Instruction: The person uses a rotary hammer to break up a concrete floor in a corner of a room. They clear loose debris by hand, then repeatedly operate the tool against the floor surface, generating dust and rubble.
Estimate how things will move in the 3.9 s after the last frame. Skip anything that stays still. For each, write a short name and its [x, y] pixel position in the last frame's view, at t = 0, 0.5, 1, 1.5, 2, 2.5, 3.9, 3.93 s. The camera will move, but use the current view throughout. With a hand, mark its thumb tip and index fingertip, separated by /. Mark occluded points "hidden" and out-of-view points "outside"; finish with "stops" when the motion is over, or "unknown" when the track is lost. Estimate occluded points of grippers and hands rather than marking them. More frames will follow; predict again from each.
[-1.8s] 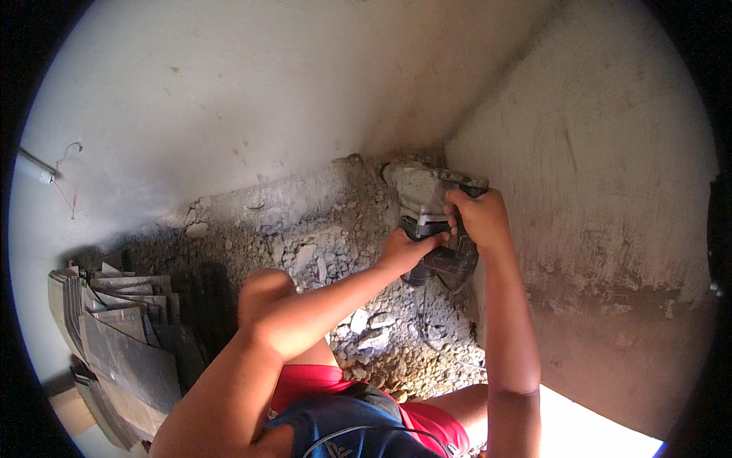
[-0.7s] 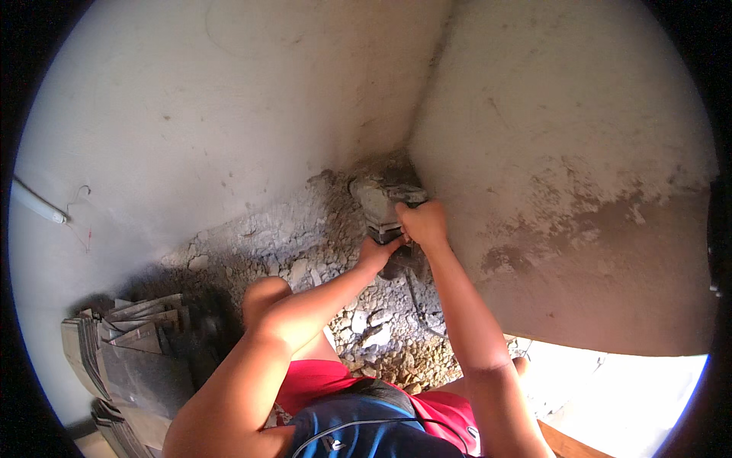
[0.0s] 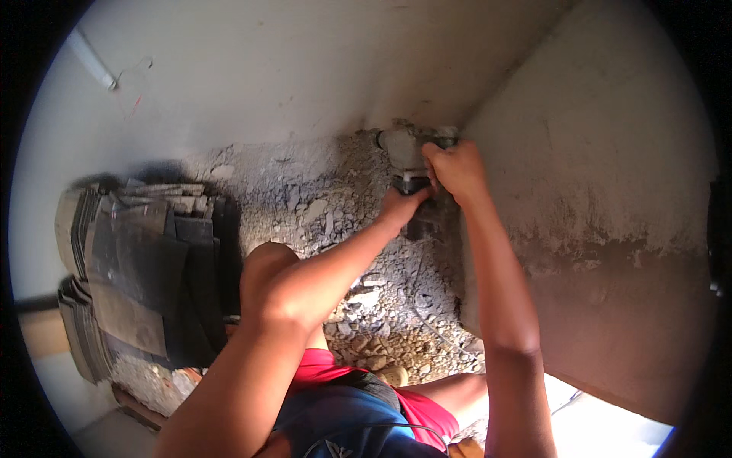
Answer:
grey and black rotary hammer: [413, 167] [387, 128] [374, 110] [370, 111] [409, 165] [393, 165] [301, 135] [302, 136]
left hand: [430, 190]/[422, 185] [404, 132]/[408, 138] [393, 110]/[402, 127] [390, 109]/[398, 122] [422, 180]/[407, 174] [419, 179]/[410, 176] [317, 120]/[343, 110] [317, 121]/[344, 111]
right hand: [425, 149]/[431, 169] [367, 101]/[383, 114] [351, 86]/[363, 90] [347, 90]/[363, 92] [415, 141]/[417, 155] [391, 144]/[402, 162] [270, 139]/[278, 130] [272, 138]/[280, 129]

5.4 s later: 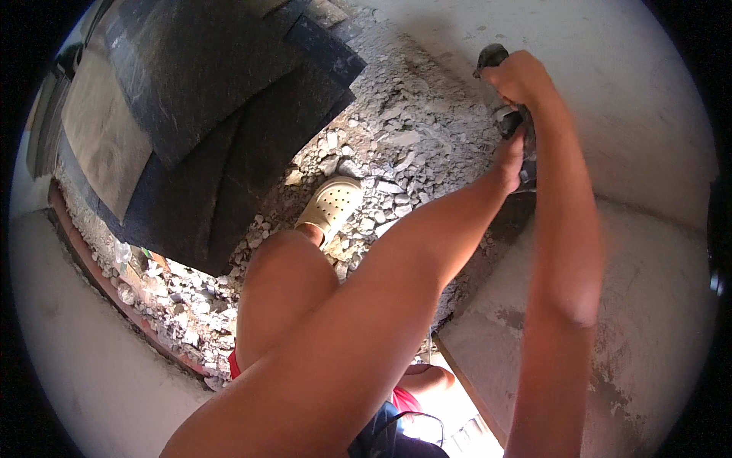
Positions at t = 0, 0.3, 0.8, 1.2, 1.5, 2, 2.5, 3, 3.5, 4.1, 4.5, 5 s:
grey and black rotary hammer: [507, 112] [528, 117] [556, 199] [512, 209] [512, 207] [521, 198] [523, 191] [527, 195] [520, 194] [506, 243] [495, 183] [504, 202]
left hand: [524, 119]/[532, 123] [539, 119]/[550, 138] [558, 233]/[541, 205] [508, 242]/[500, 216] [497, 242]/[493, 218] [513, 232]/[505, 216] [521, 224]/[513, 212] [524, 225]/[513, 207] [514, 227]/[499, 209] [487, 269]/[477, 239] [473, 213]/[474, 197] [490, 234]/[485, 218]
right hand: [483, 75]/[505, 87] [506, 70]/[528, 91] [586, 203]/[583, 221] [532, 223]/[531, 237] [530, 229]/[529, 239] [546, 207]/[544, 222] [544, 193]/[540, 212] [553, 196]/[543, 218] [543, 203]/[532, 218] [529, 268]/[524, 268] [510, 209]/[513, 217] [516, 227]/[522, 227]

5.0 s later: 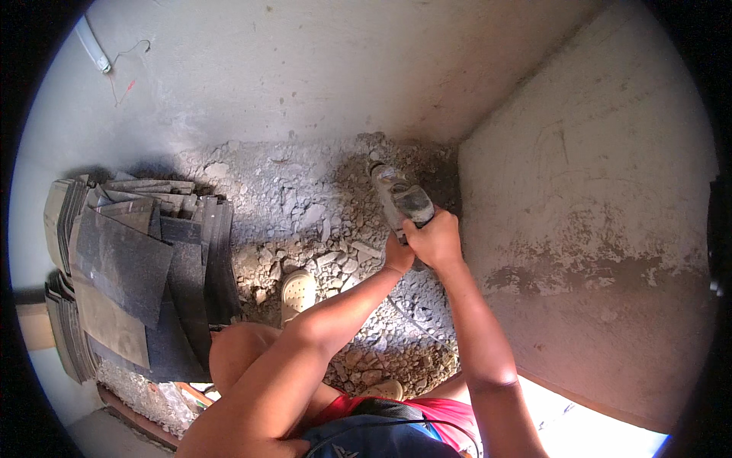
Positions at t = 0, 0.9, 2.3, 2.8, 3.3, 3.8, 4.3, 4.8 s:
grey and black rotary hammer: [403, 204] [365, 155] [383, 192] [430, 211] [395, 198] [372, 163] [367, 166] [361, 218]
left hand: [423, 234]/[413, 224] [405, 160]/[408, 164] [401, 219]/[398, 212] [451, 241]/[429, 231] [427, 226]/[419, 220] [415, 186]/[418, 191] [414, 187]/[413, 189] [399, 242]/[395, 239]
right hand: [407, 219]/[420, 212] [351, 143]/[364, 131] [356, 194]/[363, 192] [449, 217]/[457, 224] [390, 214]/[412, 212] [368, 165]/[378, 160] [358, 175]/[377, 168] [309, 239]/[315, 235]

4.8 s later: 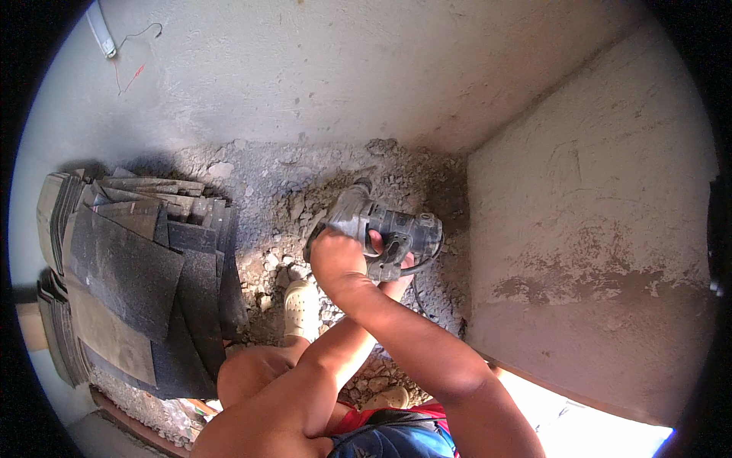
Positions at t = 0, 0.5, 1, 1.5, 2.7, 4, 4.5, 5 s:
grey and black rotary hammer: [375, 227] [385, 228] [392, 224] [392, 226] [417, 210] [460, 148] [425, 120] [424, 111]
left hand: [411, 251]/[405, 248] [406, 250]/[400, 246] [410, 248]/[403, 244] [412, 247]/[405, 242] [466, 232]/[452, 223] [474, 158]/[462, 161] [438, 120]/[432, 139] [433, 105]/[430, 118]
right hand: [323, 248]/[329, 244] [340, 254]/[346, 247] [352, 249]/[359, 245] [357, 251]/[364, 242] [422, 234]/[436, 217] [460, 117]/[467, 128] [411, 83]/[416, 90] [407, 72]/[414, 80]

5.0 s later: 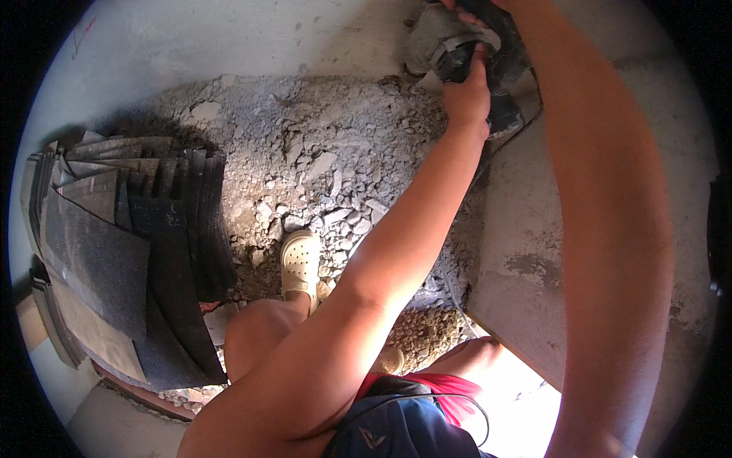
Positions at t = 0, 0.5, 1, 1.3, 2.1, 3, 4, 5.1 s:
grey and black rotary hammer: [463, 52] [465, 90] [510, 189] [488, 176] [503, 170] [495, 165] [510, 144] [491, 76]
left hand: [480, 46]/[466, 61] [483, 98]/[473, 96] [516, 216]/[489, 194] [499, 203]/[467, 185] [517, 198]/[479, 179] [507, 190]/[476, 172] [514, 173]/[491, 164] [508, 83]/[482, 98]
right hand: [446, 3]/[455, 13] [447, 54]/[461, 64] [542, 192]/[538, 198] [515, 166]/[512, 175] [534, 158]/[532, 166] [525, 152]/[524, 162] [542, 127]/[541, 146] [482, 29]/[492, 40]

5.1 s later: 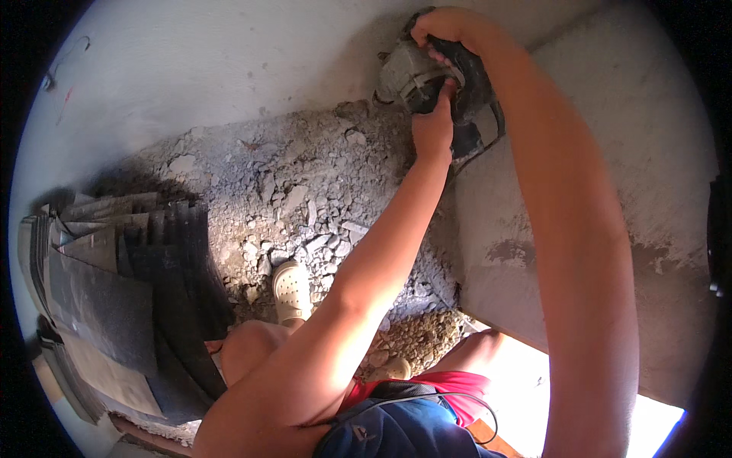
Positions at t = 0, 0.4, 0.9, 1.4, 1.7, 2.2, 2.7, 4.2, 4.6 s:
grey and black rotary hammer: [435, 82] [435, 76] [457, 91] [425, 183] [441, 185] [443, 167] [452, 181] [446, 193] [426, 176]
left hand: [450, 85]/[433, 104] [452, 70]/[433, 83] [463, 88]/[445, 98] [439, 206]/[417, 190] [460, 212]/[428, 200] [468, 186]/[438, 176] [468, 204]/[435, 192] [451, 216]/[419, 197] [454, 205]/[434, 194]
right hand: [416, 41]/[428, 49] [423, 31]/[432, 36] [439, 46]/[444, 52] [436, 188]/[443, 195] [467, 189]/[469, 206] [465, 154]/[472, 172] [481, 177]/[480, 190] [470, 192]/[466, 198] [441, 192]/[452, 185]

